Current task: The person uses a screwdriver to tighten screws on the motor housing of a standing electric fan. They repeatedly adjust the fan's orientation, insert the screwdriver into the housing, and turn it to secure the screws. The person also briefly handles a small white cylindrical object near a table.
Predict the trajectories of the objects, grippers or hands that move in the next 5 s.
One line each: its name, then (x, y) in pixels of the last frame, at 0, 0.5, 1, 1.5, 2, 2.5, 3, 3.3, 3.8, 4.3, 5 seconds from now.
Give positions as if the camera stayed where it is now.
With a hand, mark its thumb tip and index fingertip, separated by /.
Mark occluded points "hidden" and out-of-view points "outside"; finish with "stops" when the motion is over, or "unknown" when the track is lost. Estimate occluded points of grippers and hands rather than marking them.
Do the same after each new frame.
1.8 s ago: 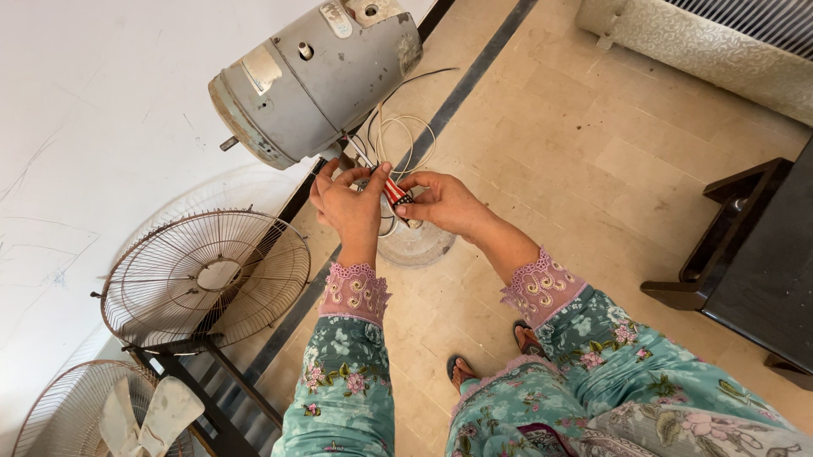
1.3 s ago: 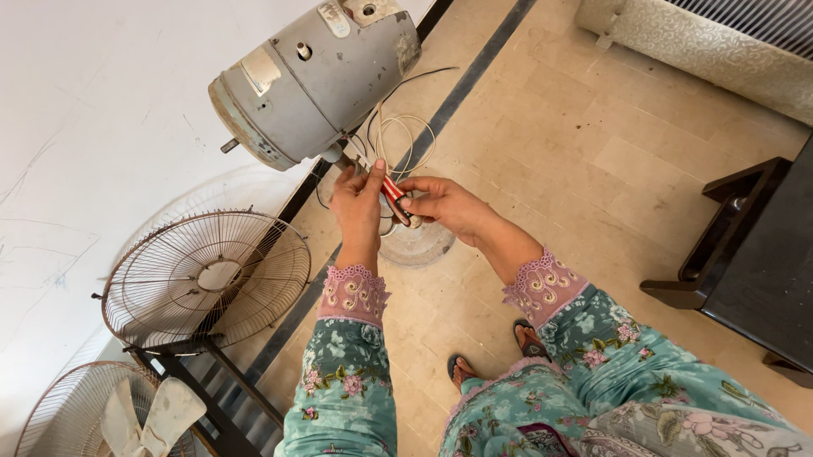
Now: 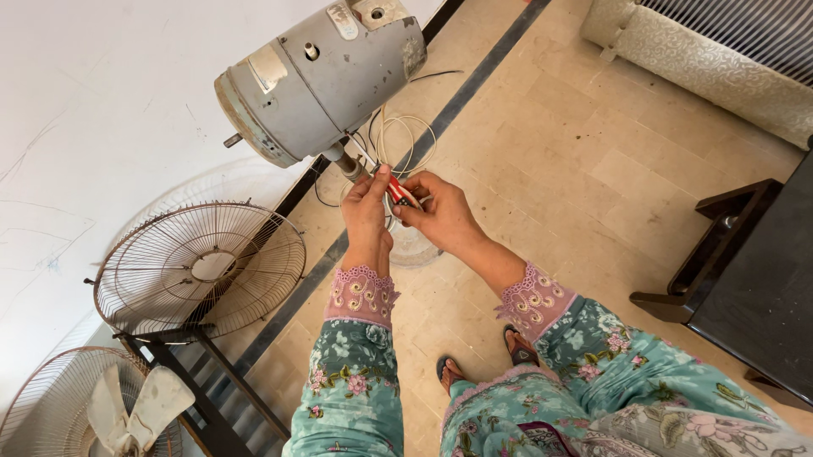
left hand: (383, 169)/(388, 176) (389, 174)/(395, 174) (390, 174)/(394, 175) (390, 173)/(395, 177) (389, 169)/(391, 174) (382, 167)/(392, 174) (391, 172)/(405, 178) (389, 171)/(406, 173) stops
right hand: (395, 208)/(400, 192) (409, 210)/(411, 192) (408, 205)/(406, 193) (411, 201)/(404, 193) (402, 215)/(412, 187) (409, 195)/(404, 190) (413, 205)/(415, 193) (412, 210)/(416, 187) stops

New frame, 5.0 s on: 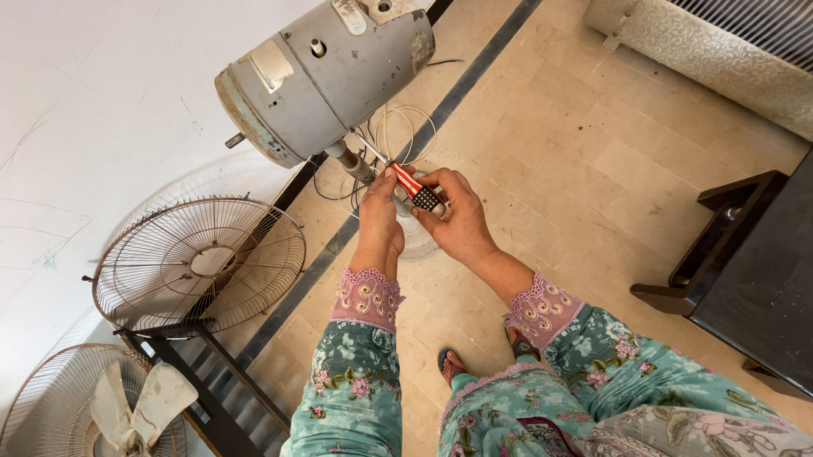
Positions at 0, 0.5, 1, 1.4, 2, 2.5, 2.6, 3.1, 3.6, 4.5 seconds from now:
left hand: (387, 169)/(404, 168) (389, 167)/(404, 167) (391, 165)/(402, 167) (392, 168)/(399, 167) (394, 168)/(398, 167) (392, 165)/(402, 170) (394, 166)/(401, 167) (401, 170)/(409, 171) stops
right hand: (415, 211)/(420, 183) (410, 209)/(416, 176) (411, 203)/(410, 179) (408, 213)/(420, 185) (408, 214)/(425, 181) (411, 196)/(409, 185) (407, 199)/(409, 181) (413, 200)/(426, 181) (423, 198)/(424, 182) (424, 197)/(426, 179)

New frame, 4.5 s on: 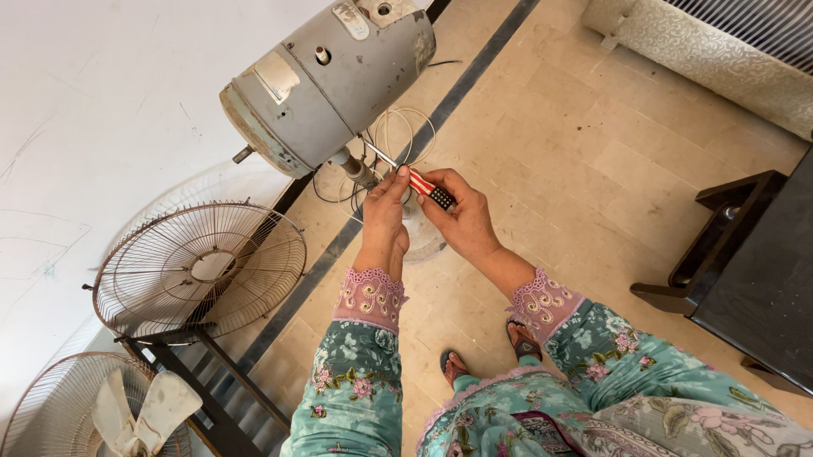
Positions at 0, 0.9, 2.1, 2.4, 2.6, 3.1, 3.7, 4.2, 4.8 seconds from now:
screwdriver with stars-and-stripes handle: (412, 178) (410, 173) (401, 171) (401, 171) (405, 174) (408, 174) (401, 178) (395, 181) (394, 183)
left hand: (403, 168)/(406, 168) (400, 166)/(411, 167) (389, 163)/(396, 164) (391, 164)/(402, 164) (394, 167)/(409, 167) (397, 168)/(414, 171) (391, 170)/(406, 173) (387, 178)/(393, 175) (385, 175)/(386, 172)
right hand: (421, 198)/(423, 181) (422, 192)/(423, 179) (411, 183)/(408, 180) (405, 194)/(420, 171) (409, 195)/(419, 172) (414, 192)/(418, 175) (404, 196)/(415, 180) (396, 204)/(408, 185) (399, 203)/(407, 188)

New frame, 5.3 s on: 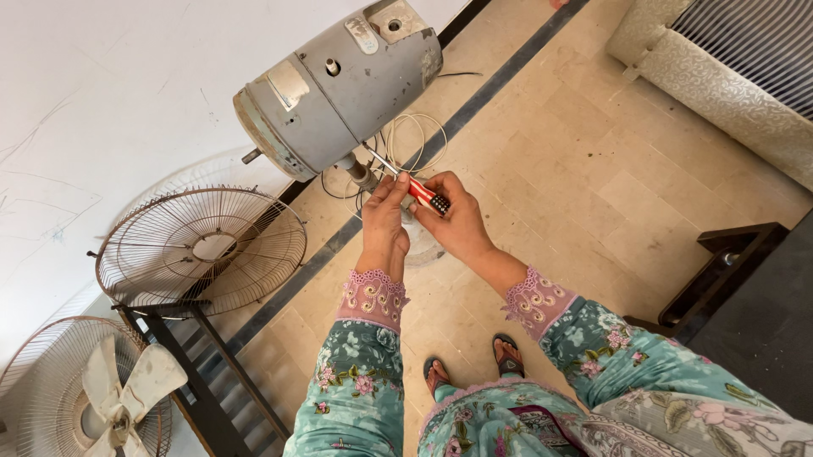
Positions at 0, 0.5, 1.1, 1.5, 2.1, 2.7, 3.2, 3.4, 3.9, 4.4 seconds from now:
left hand: (402, 173)/(399, 173) (403, 174)/(410, 174) (406, 178)/(417, 170) (404, 182)/(418, 169) (406, 182)/(419, 168) (407, 182)/(418, 170) (406, 182)/(418, 171) (407, 180)/(417, 170) (407, 179)/(414, 170) (413, 175)/(423, 170)
right hand: (415, 206)/(427, 190) (417, 196)/(423, 194) (427, 206)/(433, 183) (430, 210)/(433, 186) (430, 208)/(435, 186) stops

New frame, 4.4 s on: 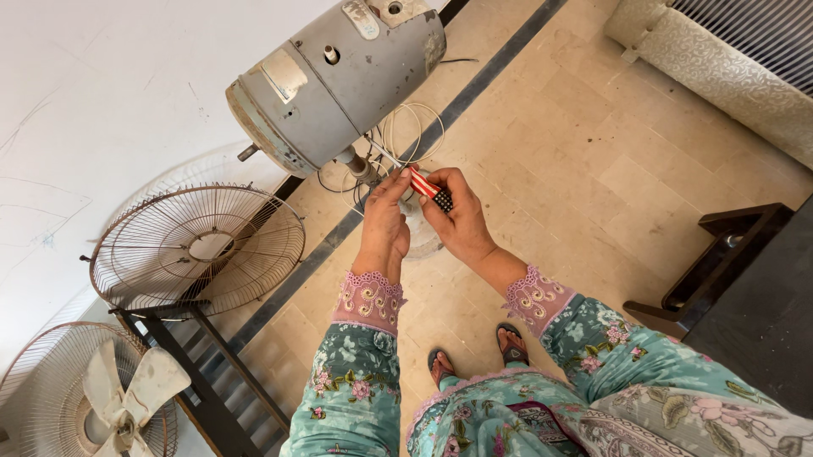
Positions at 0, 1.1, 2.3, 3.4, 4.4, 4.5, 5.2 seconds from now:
left hand: (405, 170)/(415, 165) (396, 168)/(398, 162) (403, 170)/(414, 173) stops
right hand: (424, 198)/(432, 182) (419, 183)/(416, 185) (420, 191)/(420, 193) (413, 196)/(413, 195) (417, 195)/(425, 186) stops

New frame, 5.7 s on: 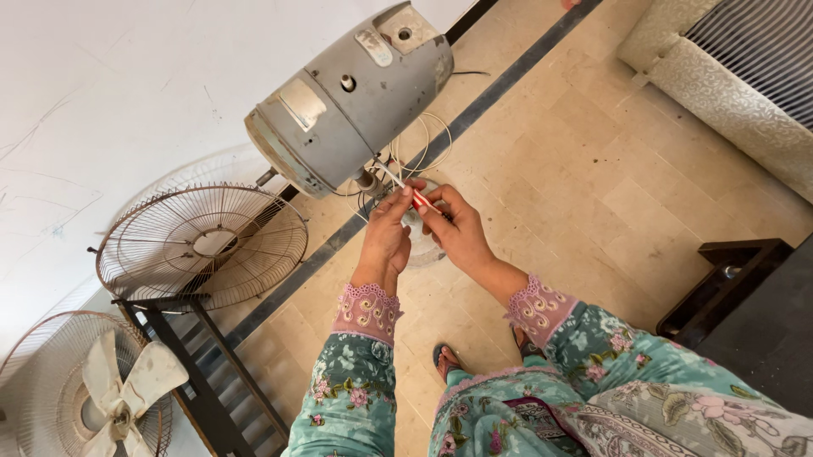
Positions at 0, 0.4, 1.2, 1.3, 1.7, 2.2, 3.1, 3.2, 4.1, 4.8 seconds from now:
left hand: (406, 186)/(419, 185) (411, 190)/(414, 180) (407, 186)/(409, 174) stops
right hand: (421, 208)/(422, 207) (425, 210)/(431, 199) (420, 206)/(427, 198) (419, 206)/(426, 196) (420, 206)/(427, 199) (416, 203)/(422, 192) (413, 209)/(416, 181) (416, 210)/(418, 183) (418, 202)/(417, 190) (413, 202)/(418, 190)

